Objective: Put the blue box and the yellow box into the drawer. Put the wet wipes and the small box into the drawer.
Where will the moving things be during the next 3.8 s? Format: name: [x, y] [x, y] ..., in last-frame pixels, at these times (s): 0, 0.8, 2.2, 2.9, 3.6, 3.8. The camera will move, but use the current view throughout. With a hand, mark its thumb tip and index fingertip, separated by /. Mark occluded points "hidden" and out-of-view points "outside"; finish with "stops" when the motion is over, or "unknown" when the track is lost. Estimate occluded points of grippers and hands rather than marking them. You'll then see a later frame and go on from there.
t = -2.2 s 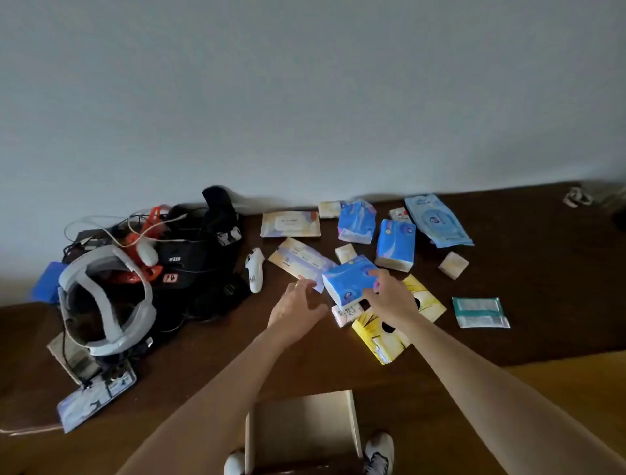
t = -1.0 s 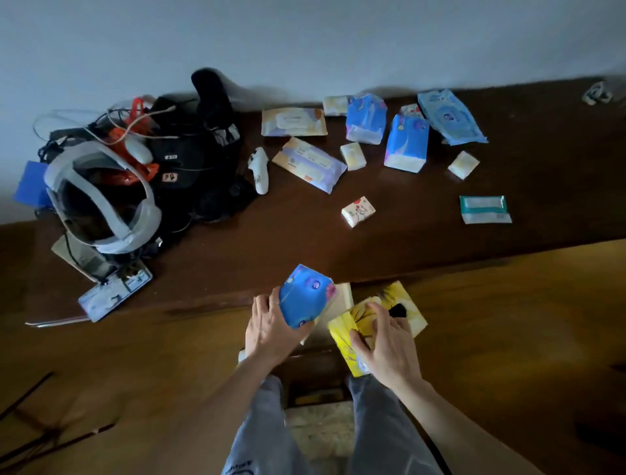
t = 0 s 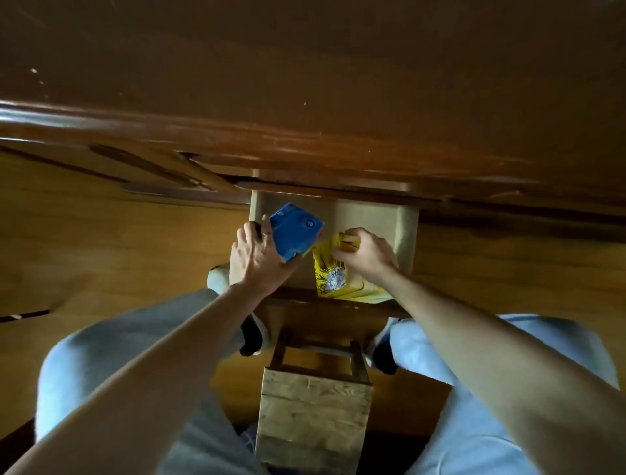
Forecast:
blue tissue pack: [293, 231] [299, 250] [291, 270] [286, 266] hidden hidden
yellow tissue box: [350, 270] [355, 291] [355, 280] [358, 279] hidden hidden
left hand: [300, 255]/[264, 217] [307, 272]/[277, 229] [304, 274]/[286, 251] [306, 273]/[290, 248] [396, 166]/[404, 155] [443, 20]/outside
right hand: [326, 246]/[345, 231] [340, 274]/[356, 249] [364, 270]/[344, 249] [361, 276]/[359, 249] [578, 236]/[545, 223] outside

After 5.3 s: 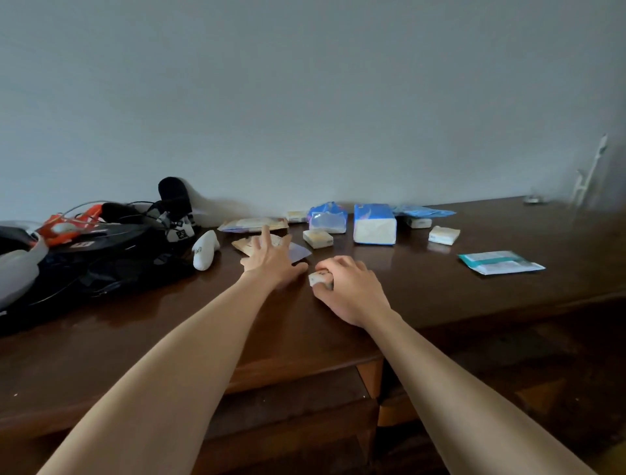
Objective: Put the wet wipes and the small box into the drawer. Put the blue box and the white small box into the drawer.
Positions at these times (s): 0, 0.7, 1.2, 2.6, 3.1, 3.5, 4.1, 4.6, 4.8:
pastel wet wipes pack: [272, 249] [266, 291] outside outside outside stops
small red-patterned tissue packet: [321, 279] [312, 283] outside outside outside outside stops
left hand: [305, 266]/[287, 240] [251, 297]/[243, 304] outside outside outside outside outside [236, 457]/[248, 441] [241, 349]/[253, 340]
right hand: [317, 282]/[316, 266] [303, 284]/[310, 271] outside outside outside outside outside [342, 435]/[335, 439] [357, 348]/[349, 347]

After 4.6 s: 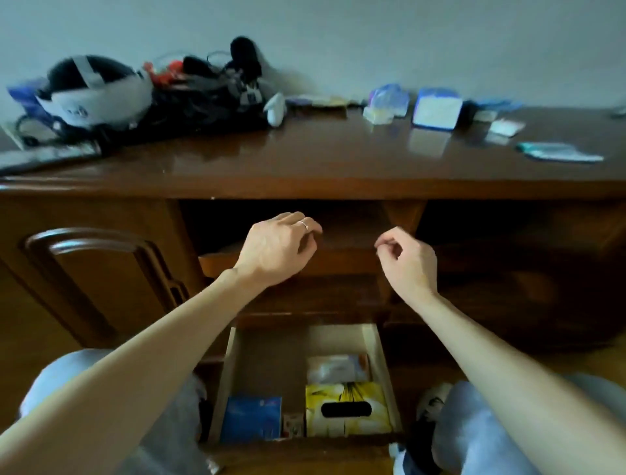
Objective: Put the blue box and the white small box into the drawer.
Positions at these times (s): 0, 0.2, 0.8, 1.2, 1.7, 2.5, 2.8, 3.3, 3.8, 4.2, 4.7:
blue tissue pack: [437, 109] [437, 109] [437, 109] [438, 93] [428, 104] [315, 283] [294, 355] [258, 369] [264, 369] [256, 364] [260, 377]
small white tissue packet: [378, 116] [378, 116] [378, 116] [384, 116] [378, 126] [256, 273] [232, 335] [202, 373] [210, 374] [215, 374] [221, 373]
left hand: [310, 234]/[317, 231] [320, 162]/[328, 161] [375, 115]/[379, 104] [390, 121]/[381, 113] [390, 129]/[380, 114] [259, 267]/[260, 252] [240, 327]/[241, 325] [209, 360]/[208, 365] [217, 361]/[217, 366] [223, 362]/[221, 366] [229, 362]/[225, 368]
right hand: [383, 246]/[377, 247] [412, 175]/[404, 176] [410, 136]/[419, 115] [410, 101]/[438, 94] [412, 122]/[442, 109] [336, 297]/[346, 264] [306, 356]/[309, 329] [265, 389]/[264, 345] [269, 366]/[278, 337] [268, 385]/[259, 335] [266, 369]/[273, 354]

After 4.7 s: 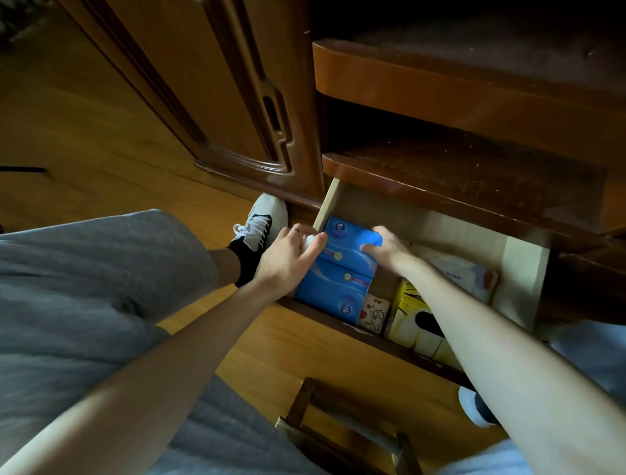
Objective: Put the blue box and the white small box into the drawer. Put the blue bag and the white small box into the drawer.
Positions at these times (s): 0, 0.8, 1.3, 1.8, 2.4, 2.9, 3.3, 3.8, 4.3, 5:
blue tissue pack: [350, 246] [362, 254] stops
small white tissue packet: [309, 241] [401, 257] [396, 262] [383, 281] stops
left hand: [322, 233]/[315, 232] [356, 268]/[349, 230] [334, 281]/[337, 257] [339, 280]/[341, 254] [348, 296]/[349, 274] outside unknown
right hand: [360, 244]/[372, 227] [398, 254]/[400, 237] [404, 254]/[407, 246] [391, 273]/[396, 268] [399, 276]/[401, 252] outside unknown

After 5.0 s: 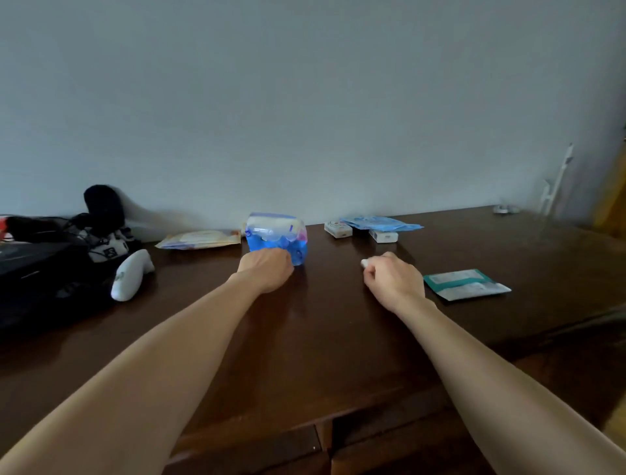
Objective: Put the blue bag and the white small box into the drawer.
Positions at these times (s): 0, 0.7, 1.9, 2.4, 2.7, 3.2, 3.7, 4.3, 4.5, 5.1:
crumpled blue tissue bag: [276, 238] [279, 236] outside outside outside outside outside outside outside outside
small white tissue packet: [368, 263] [358, 275] [258, 403] outside outside outside stops
left hand: [283, 262]/[280, 270] [280, 282]/[279, 244] outside outside outside outside outside outside outside outside
right hand: [370, 266]/[370, 273] [358, 280]/[360, 276] [268, 395]/[260, 358] outside outside outside outside outside outside outside

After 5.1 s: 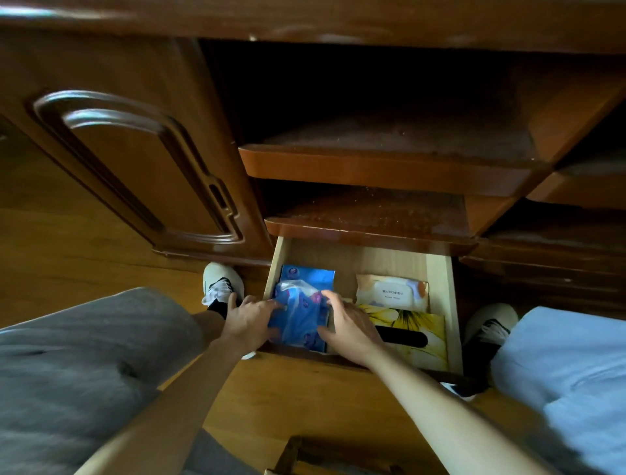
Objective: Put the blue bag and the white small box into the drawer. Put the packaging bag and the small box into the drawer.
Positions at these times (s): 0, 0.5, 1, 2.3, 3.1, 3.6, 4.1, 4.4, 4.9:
pastel wet wipes pack: outside outside outside outside outside [317, 272] [295, 271] [297, 266] [302, 268]
small white tissue packet: outside outside outside outside outside [383, 264] [341, 295] [340, 307] [340, 307]
left hand: [282, 328]/[283, 301] [390, 112]/[399, 105] outside outside [454, 19]/outside [287, 278]/[299, 258] [279, 286]/[260, 294] [285, 277]/[268, 281] [289, 281]/[276, 273]
right hand: [318, 323]/[322, 290] [481, 183]/[469, 160] outside outside outside [377, 277]/[396, 249] [354, 292]/[337, 280] [340, 289]/[337, 284] [338, 305]/[341, 285]

